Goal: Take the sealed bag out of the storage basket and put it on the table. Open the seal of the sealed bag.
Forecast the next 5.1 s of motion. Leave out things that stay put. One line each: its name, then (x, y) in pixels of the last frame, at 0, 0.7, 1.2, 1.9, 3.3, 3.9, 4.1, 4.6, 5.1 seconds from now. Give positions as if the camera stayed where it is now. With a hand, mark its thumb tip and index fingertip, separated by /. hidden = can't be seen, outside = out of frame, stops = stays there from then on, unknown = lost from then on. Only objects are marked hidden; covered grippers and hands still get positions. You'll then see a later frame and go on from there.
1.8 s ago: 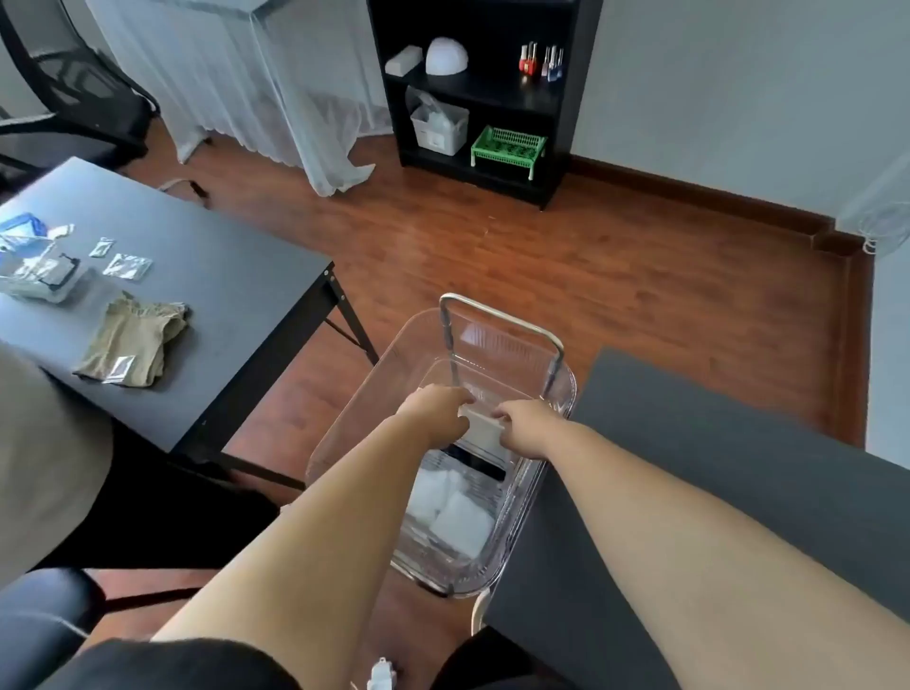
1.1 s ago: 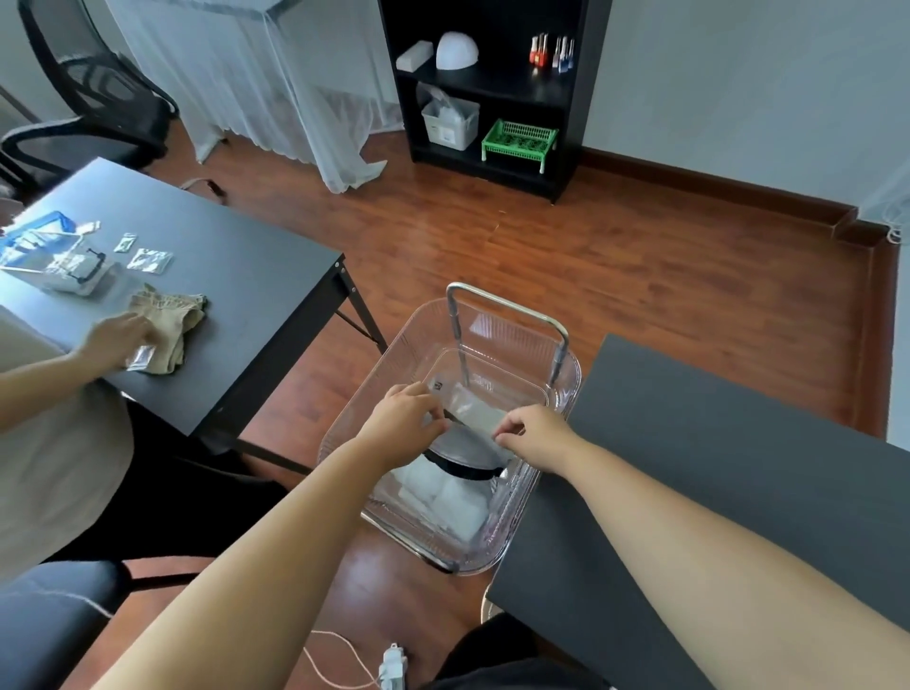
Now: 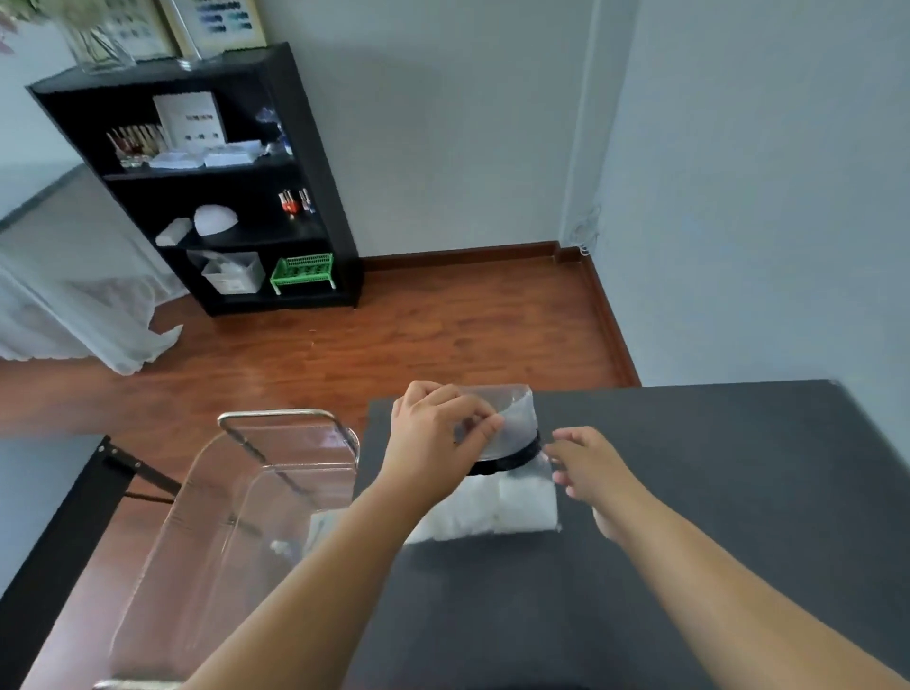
clear zip bag of white cotton pads: (476, 481) (601, 531) (660, 578) (682, 535) (700, 558) (684, 568) (685, 559) (680, 555) (683, 570)
left hand: (494, 418)/(491, 425) (641, 507)/(636, 509) (622, 481)/(620, 494) (646, 502)/(653, 484) (658, 496)/(660, 493) (671, 490)/(677, 483) (637, 482)/(656, 471) (665, 482)/(678, 475) (654, 495)/(662, 486)
right hand: (546, 449)/(548, 439) (598, 449)/(603, 417) (634, 494)/(613, 426) (661, 488)/(694, 484) (675, 502)/(698, 491) (681, 506)/(703, 500) (702, 513)/(709, 504) (680, 504)/(691, 489) (711, 517)/(732, 519)

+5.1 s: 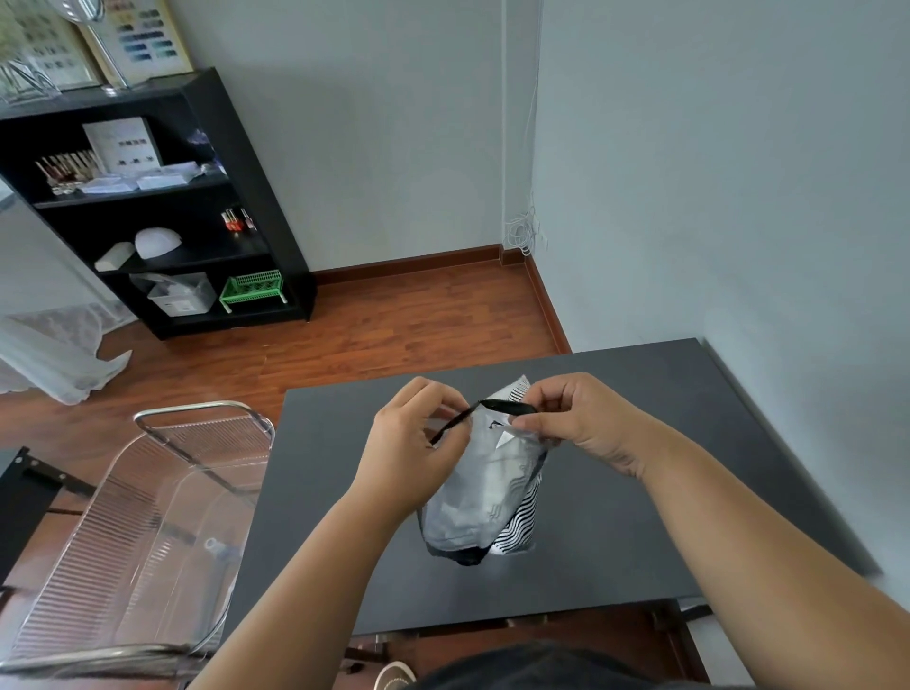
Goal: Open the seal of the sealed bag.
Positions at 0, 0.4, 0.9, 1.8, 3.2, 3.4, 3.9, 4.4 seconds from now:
clear zip bag of white cotton pads: (483, 477) (502, 488) (516, 484) (536, 477) (558, 434) (550, 430) (538, 440) (531, 427)
left hand: (466, 420)/(468, 411) (477, 413)/(473, 411) (486, 423)/(491, 417) (507, 412)/(516, 405) (621, 482)/(575, 437) (572, 433)/(556, 418) (551, 395)/(550, 387) (513, 359)/(516, 363)
right hand: (507, 432)/(518, 429) (493, 430)/(505, 430) (507, 413)/(517, 414) (514, 422)/(530, 414) (585, 383)/(591, 387) (582, 365)/(579, 382) (565, 385)/(564, 368) (580, 405)/(578, 405)

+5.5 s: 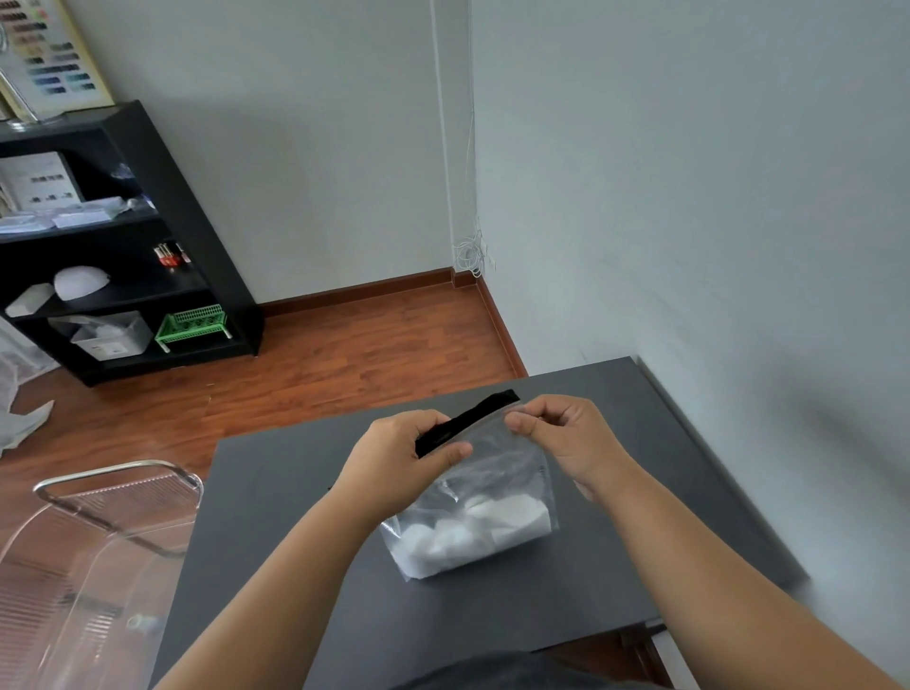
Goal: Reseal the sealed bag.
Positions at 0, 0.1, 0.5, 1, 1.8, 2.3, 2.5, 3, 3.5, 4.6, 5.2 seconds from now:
clear zip bag of white cotton pads: (469, 494) (476, 487) (478, 484) (444, 456) (466, 487) (453, 495) (445, 500) (425, 492) (417, 499) (411, 486) (425, 498)
left hand: (470, 445)/(460, 442) (448, 465)/(434, 454) (426, 492)/(426, 468) (431, 454)/(414, 419) (390, 455)/(390, 478) (397, 436)/(404, 441) (403, 434)/(404, 430) (393, 414)/(397, 418) (384, 416)/(381, 416) (340, 424)/(337, 424) (391, 437)/(388, 441)
right hand: (504, 422)/(508, 424) (521, 415)/(522, 417) (541, 409)/(543, 393) (465, 413)/(464, 414) (471, 389)/(466, 399) (448, 426)/(450, 429) (441, 436)/(454, 447) (418, 427)/(420, 426) (405, 433)/(412, 429) (462, 457)/(462, 455) (490, 458)/(501, 452)

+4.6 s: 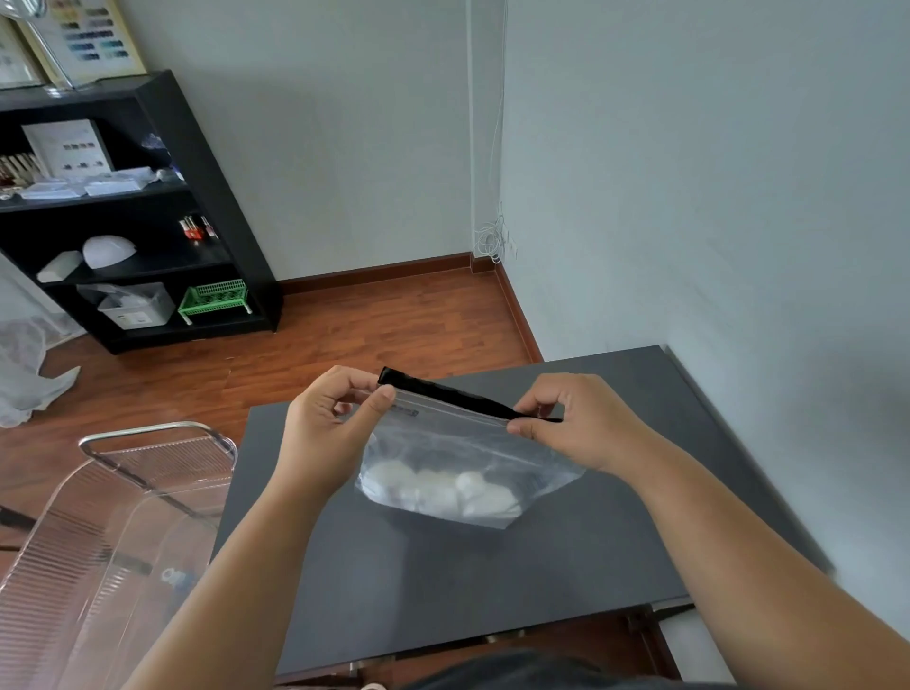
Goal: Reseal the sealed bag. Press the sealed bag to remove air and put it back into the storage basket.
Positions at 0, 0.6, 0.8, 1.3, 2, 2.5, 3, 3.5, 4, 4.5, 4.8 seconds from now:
clear zip bag of white cotton pads: (458, 452) (469, 465) (485, 469) (487, 467) (480, 459) (476, 463) (488, 459) (430, 470) (463, 503) (478, 521) (483, 519)
left hand: (390, 390)/(389, 389) (437, 405)/(433, 409) (434, 416)/(430, 421) (477, 419)/(473, 416) (487, 420)/(484, 419) (494, 422)/(488, 422) (446, 421)/(436, 426) (392, 476)/(387, 473) (370, 441)/(365, 423) (473, 547)/(459, 505) (469, 536)/(459, 491)
right hand: (507, 428)/(508, 425) (532, 430)/(544, 425) (543, 425)/(555, 426) (540, 431)/(563, 433) (550, 419)/(561, 420) (522, 425)/(532, 421) (532, 419)/(549, 422) (541, 454)/(525, 400) (535, 419)/(520, 428) (487, 527)/(493, 477) (486, 529)/(495, 479)

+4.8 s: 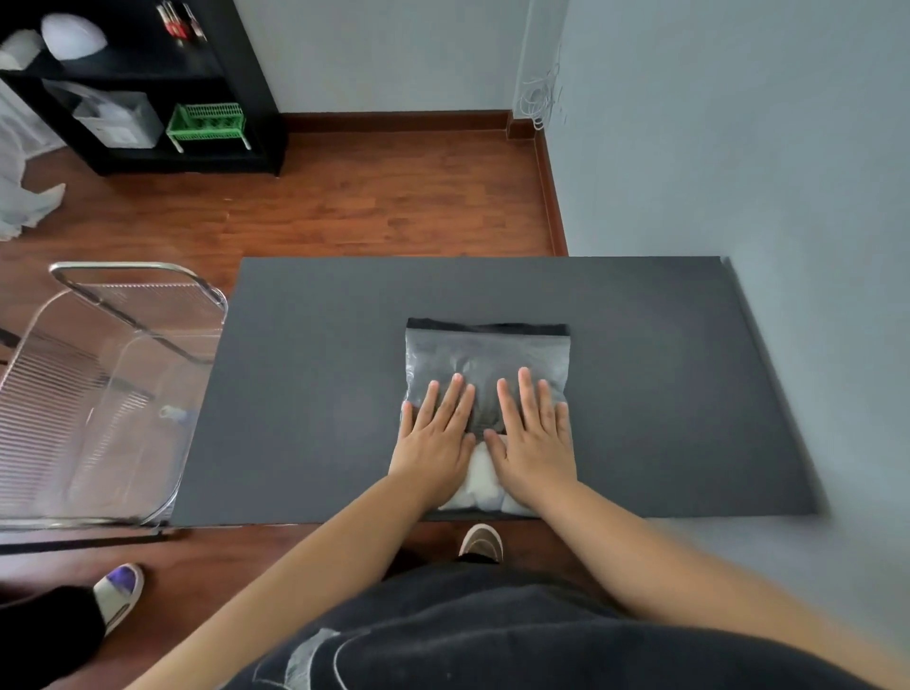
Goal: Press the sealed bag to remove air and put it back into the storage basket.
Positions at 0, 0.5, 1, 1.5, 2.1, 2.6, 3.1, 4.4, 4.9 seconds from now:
left hand: (469, 430)/(466, 384) (467, 429)/(466, 383) (472, 431)/(457, 379) (457, 416)/(442, 366) (470, 392)/(455, 348) (479, 368)/(473, 330) (481, 364)/(478, 332) (433, 360)/(430, 330) (474, 404)/(472, 363)
right hand: (488, 426)/(507, 378) (489, 428)/(503, 380) (494, 427)/(515, 380) (514, 409)/(543, 367) (512, 389)/(523, 354) (504, 368)/(509, 334) (506, 367)/(504, 334) (556, 375)/(551, 342) (491, 406)/(511, 362)

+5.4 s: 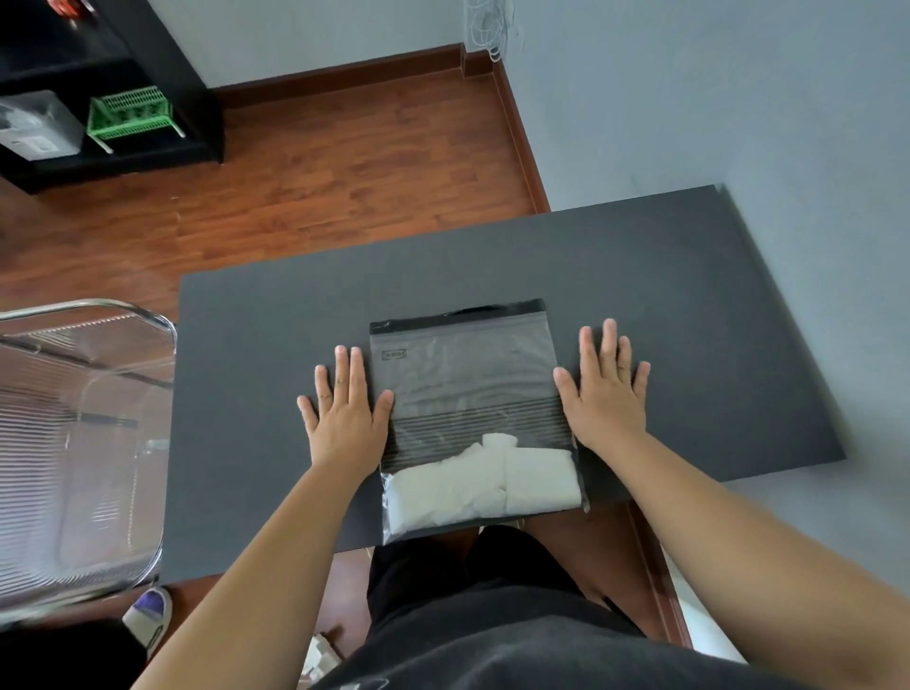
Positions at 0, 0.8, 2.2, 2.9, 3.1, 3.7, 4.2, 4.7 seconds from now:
clear zip bag of white cotton pads: (473, 415) (447, 435) (116, 461) (103, 486) (108, 481) (157, 469) (167, 465) (168, 465)
left hand: (382, 391)/(353, 352) (357, 472)/(365, 465) outside (34, 546)/(1, 502) (35, 537)/(43, 486) (112, 518)/(96, 472) (136, 476)/(117, 438) (150, 494)/(112, 438)
right hand: (561, 370)/(586, 330) (515, 412)/(524, 381) (180, 366)/(180, 360) (117, 401)/(144, 373) (110, 435)/(114, 423) (199, 476)/(186, 433) (209, 476)/(184, 416) (223, 460)/(182, 411)

